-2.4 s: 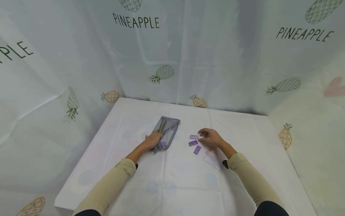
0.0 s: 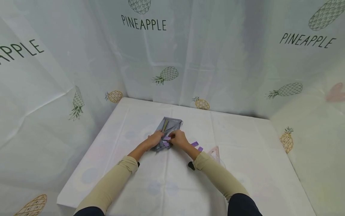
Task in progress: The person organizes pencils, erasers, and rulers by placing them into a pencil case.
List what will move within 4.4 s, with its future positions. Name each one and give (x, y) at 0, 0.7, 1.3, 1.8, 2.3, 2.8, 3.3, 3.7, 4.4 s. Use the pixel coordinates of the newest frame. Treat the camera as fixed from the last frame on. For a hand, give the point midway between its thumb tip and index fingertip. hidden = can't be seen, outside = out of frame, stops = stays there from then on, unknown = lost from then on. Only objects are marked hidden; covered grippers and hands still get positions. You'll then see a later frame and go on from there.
purple eraser: (195, 144) (195, 144) (195, 144) (195, 144) (195, 144) (195, 144) (194, 145) (194, 139) (189, 132)
right hand: (168, 140) (168, 141) (183, 126) (198, 126) unknown

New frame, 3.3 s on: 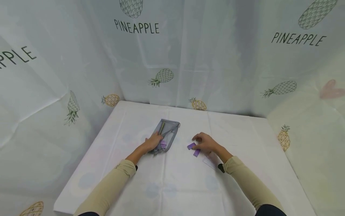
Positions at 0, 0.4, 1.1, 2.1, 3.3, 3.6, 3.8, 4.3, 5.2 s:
purple eraser: (191, 146) (191, 140) (186, 134) (166, 138) (164, 139) stops
right hand: (194, 146) (195, 143) (190, 137) (169, 139) (179, 127) (195, 124) (206, 123) (213, 125) (212, 130)

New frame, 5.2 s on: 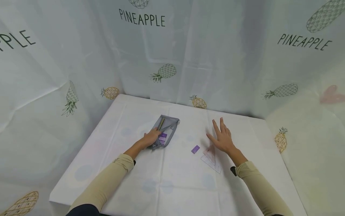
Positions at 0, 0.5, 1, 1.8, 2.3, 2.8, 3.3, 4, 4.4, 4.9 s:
purple eraser: (195, 149) (195, 149) (195, 150) (174, 133) (168, 132) (166, 133) stops
right hand: (212, 128) (201, 142) (197, 152) (176, 134) (170, 133) (168, 134) (168, 134) (171, 139) (184, 139) (207, 141)

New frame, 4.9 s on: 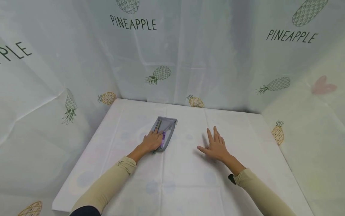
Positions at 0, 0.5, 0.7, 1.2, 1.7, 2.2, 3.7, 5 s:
clear triangle ruler: hidden (208, 156) (208, 156) (207, 147) (204, 141) (191, 136) (163, 133) hidden
right hand: (205, 139) (212, 157) (212, 160) (210, 152) (206, 140) (196, 132) (162, 140) (184, 124)

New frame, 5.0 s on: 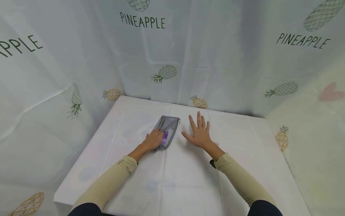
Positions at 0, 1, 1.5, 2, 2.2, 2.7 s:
pink triangle ruler: (214, 154) (214, 154) (214, 152) (213, 154) (210, 152) (203, 137)
right hand: (188, 124) (210, 140) (214, 151) (219, 153) (218, 151) (208, 135)

